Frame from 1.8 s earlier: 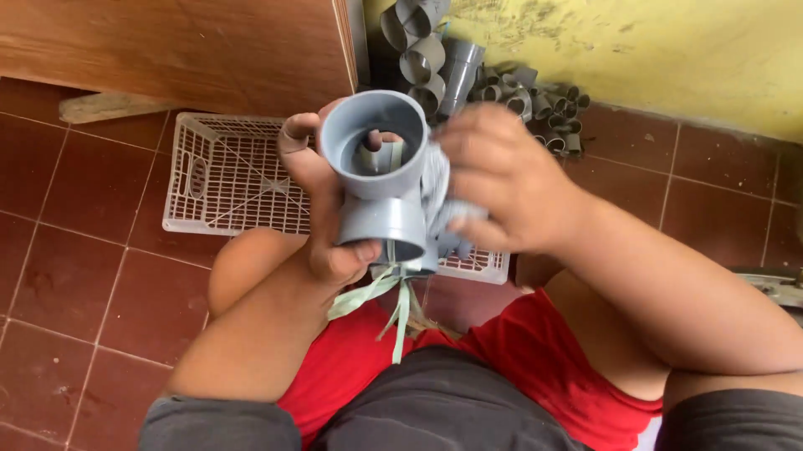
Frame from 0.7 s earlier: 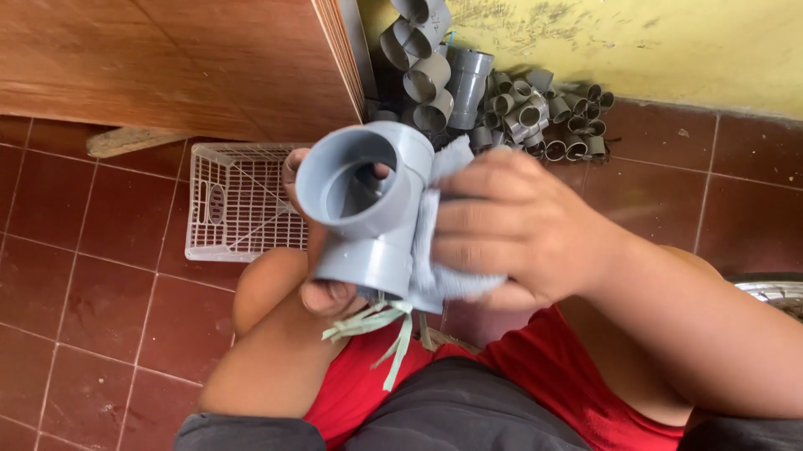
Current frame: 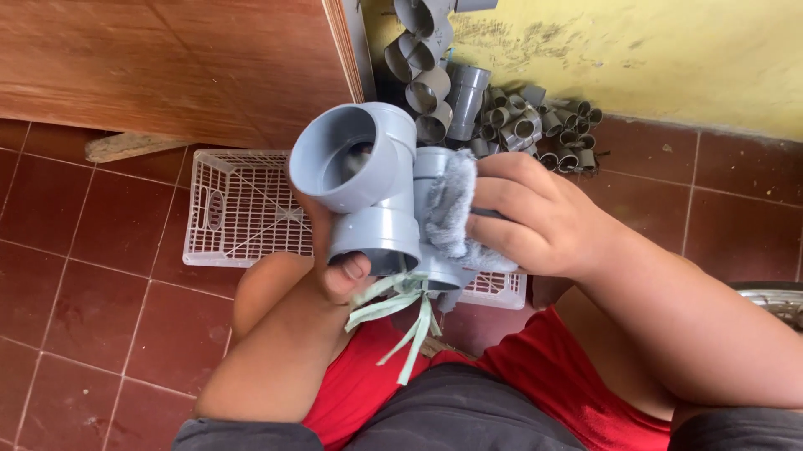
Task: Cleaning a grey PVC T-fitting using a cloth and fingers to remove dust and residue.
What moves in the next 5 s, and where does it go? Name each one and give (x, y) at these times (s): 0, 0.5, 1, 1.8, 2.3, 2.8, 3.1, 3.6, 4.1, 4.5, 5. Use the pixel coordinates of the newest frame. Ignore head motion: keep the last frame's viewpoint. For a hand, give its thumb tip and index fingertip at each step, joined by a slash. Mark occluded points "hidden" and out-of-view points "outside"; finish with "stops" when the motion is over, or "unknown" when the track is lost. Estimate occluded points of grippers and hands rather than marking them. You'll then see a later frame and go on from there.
bunch of grey PVC T-fittings tied with green string: (383, 200) (425, 149) (407, 165) (432, 165) (430, 161) (429, 162) (437, 167) (411, 152) (415, 152) (413, 157) (415, 159)
grey cloth: (462, 215) (532, 176) (503, 195) (483, 160) (614, 109) (488, 133) (505, 137) (504, 167) (520, 211) (519, 198) (511, 198)
left hand: (348, 264)/(327, 163) (435, 292)/(420, 214) (470, 259)/(440, 198) (487, 231)/(442, 186) (474, 238)/(417, 202) (483, 229)/(420, 197) (485, 237)/(424, 200) (460, 223)/(389, 186) (453, 229)/(396, 195) (460, 235)/(404, 188) (461, 237)/(406, 199)
right hand: (473, 243)/(457, 219) (502, 230)/(532, 184) (508, 265)/(506, 200) (504, 179)/(483, 155) (699, 15)/(669, 28) (507, 179)/(485, 153) (535, 152)/(504, 132) (520, 185)/(513, 151) (505, 164)/(515, 151) (489, 173)/(497, 150) (482, 198)/(473, 153)

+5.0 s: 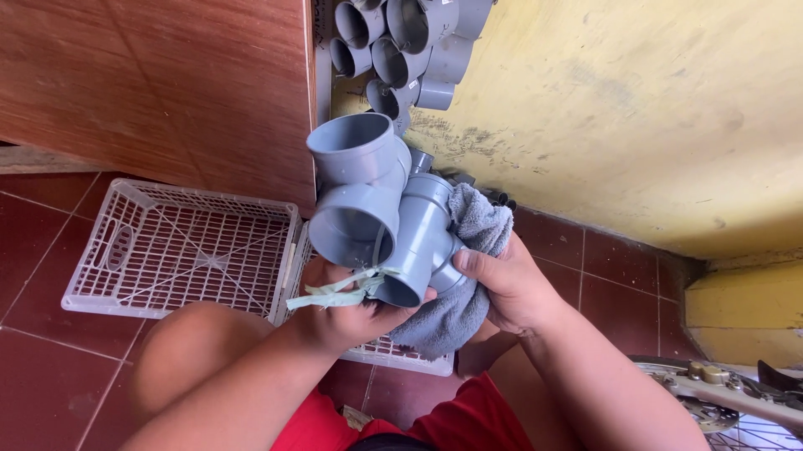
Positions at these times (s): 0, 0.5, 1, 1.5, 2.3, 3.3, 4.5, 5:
bunch of grey PVC T-fittings tied with green string: (386, 213) (383, 222) (388, 221) (386, 209) (390, 226) (396, 260) (393, 386) (392, 268)
grey cloth: (467, 257) (460, 270) (460, 272) (462, 259) (472, 204) (437, 246) (481, 320) (518, 248)
left hand: (421, 289)/(376, 248) (426, 292)/(386, 264) (412, 281)/(379, 256) (407, 287)/(368, 250) (418, 268)/(361, 237) (422, 294)/(377, 239) (377, 408)/(366, 287) (365, 297)/(371, 252)
right hand: (444, 254)/(435, 215) (450, 255)/(438, 229) (457, 243)/(451, 233) (463, 223)/(457, 213) (502, 187)/(489, 200) (468, 260)/(456, 233) (450, 427)/(373, 315) (569, 197)/(545, 211)

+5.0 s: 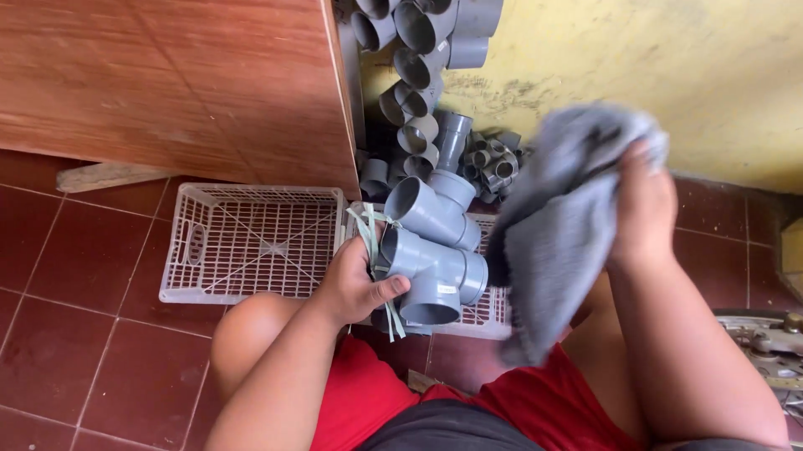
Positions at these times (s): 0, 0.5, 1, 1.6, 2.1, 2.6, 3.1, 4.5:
bunch of grey PVC T-fittings tied with green string: (433, 248) (437, 227) (448, 247) (436, 242) (429, 252) (459, 275) (460, 283) (436, 317)
grey cloth: (567, 213) (472, 221) (538, 196) (564, 211) (468, 230) (576, 191) (477, 212) (516, 272)
left hand: (408, 281)/(411, 233) (422, 270)/(407, 232) (421, 270)/(420, 240) (413, 271)/(406, 243) (414, 276)/(404, 252) (436, 311)/(430, 274) (441, 313)/(435, 275) (395, 344)/(422, 307)
right hand: (623, 152)/(597, 168) (499, 253)/(446, 229) (570, 230)/(542, 178) (620, 141)/(595, 158) (491, 263)/(449, 250) (631, 166)/(593, 157) (486, 216)/(469, 221) (503, 318)/(483, 313)

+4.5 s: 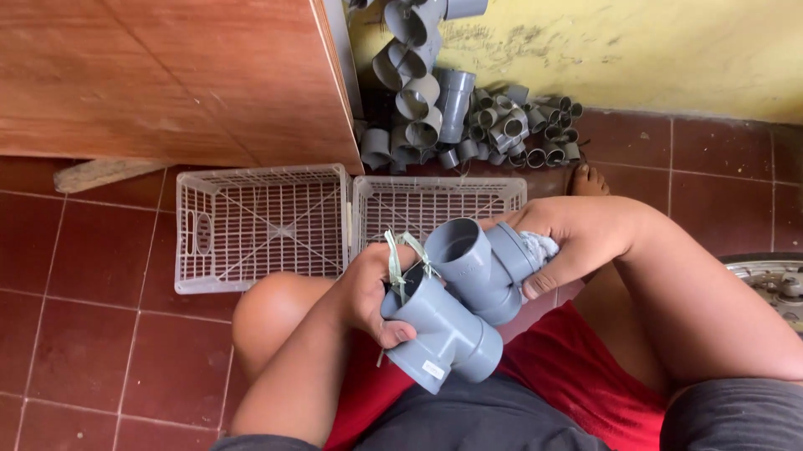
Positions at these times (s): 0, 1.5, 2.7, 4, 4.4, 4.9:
bunch of grey PVC T-fittings tied with green string: (454, 301) (445, 252) (461, 268) (452, 282) (461, 291) (444, 246)
grey cloth: (537, 248) (545, 163) (496, 214) (513, 210) (513, 208) (522, 180)
left hand: (414, 332)/(438, 289) (396, 300)/(410, 255) (444, 311)/(420, 266) (424, 319)/(392, 279) (434, 337)/(413, 287) (421, 305)/(402, 252)
right hand: (526, 299)/(504, 293) (501, 215)/(522, 181) (527, 262)/(479, 189) (493, 267)/(477, 200) (501, 284)/(475, 236) (483, 215)/(484, 178)

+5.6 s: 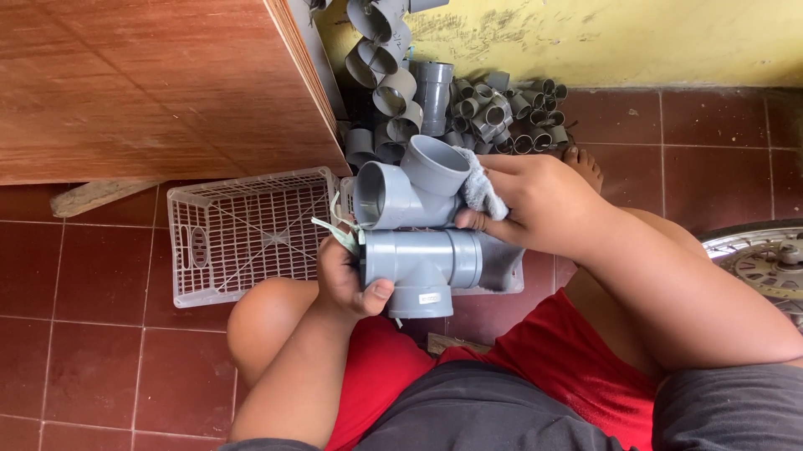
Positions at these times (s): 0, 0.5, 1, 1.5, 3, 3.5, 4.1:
bunch of grey PVC T-fittings tied with green string: (418, 229) (425, 211) (429, 223) (426, 221) (441, 224) (438, 222) (430, 212)
grey cloth: (487, 200) (489, 161) (470, 212) (472, 203) (463, 180) (481, 191) (521, 232)
left hand: (391, 278)/(379, 233) (410, 252)/(386, 234) (435, 262)/(401, 236) (439, 256)/(401, 236) (449, 262)/(414, 233) (449, 266)/(408, 235) (441, 266)/(401, 237)
right hand: (459, 218)/(464, 185) (465, 196)/(464, 157) (456, 244)/(434, 189) (459, 224)/(442, 179) (456, 201)/(454, 164) (459, 203)/(460, 164) (489, 175)/(496, 156)

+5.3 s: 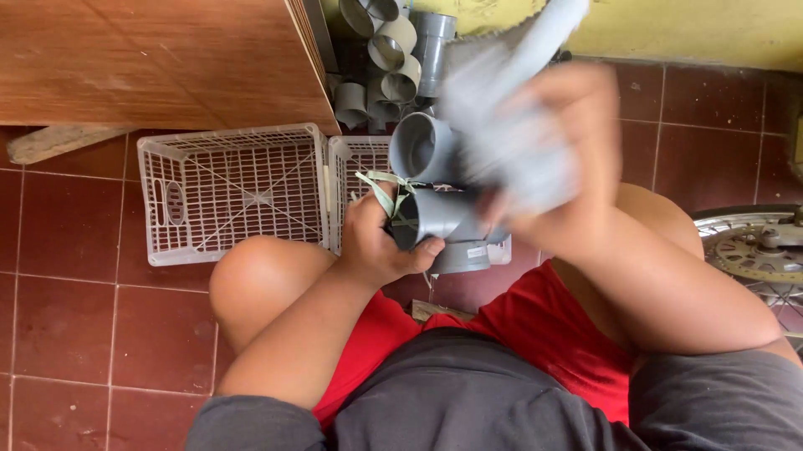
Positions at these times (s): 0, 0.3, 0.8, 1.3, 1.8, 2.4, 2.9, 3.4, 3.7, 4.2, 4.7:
bunch of grey PVC T-fittings tied with green string: (437, 194) (423, 180) (444, 195) (423, 166) (430, 159) (427, 153) (466, 206) (456, 197) (451, 177) (388, 193) (397, 203)
grey cloth: (514, 125) (474, 141) (442, 170) (536, 140) (461, 175) (462, 179) (525, 126) (517, 148) (500, 210) (502, 165) (407, 134)
left hand: (434, 246)/(404, 200) (430, 241)/(388, 199) (424, 236)/(393, 212) (422, 231)/(378, 193) (448, 223)/(396, 173) (440, 223)/(386, 184) (448, 252)/(428, 203) (427, 210)/(398, 151) (470, 230)/(393, 150) (419, 242)/(317, 161) (445, 260)/(330, 195)
right hand: (504, 191)/(528, 140) (493, 199)/(458, 189) (473, 179)/(445, 185) (527, 159)/(520, 116) (464, 196)/(450, 161) (474, 191)/(448, 169) (544, 165)/(506, 115) (502, 163)/(501, 144) (477, 157)/(489, 145) (547, 54)/(506, 56) (438, 187)/(410, 152)

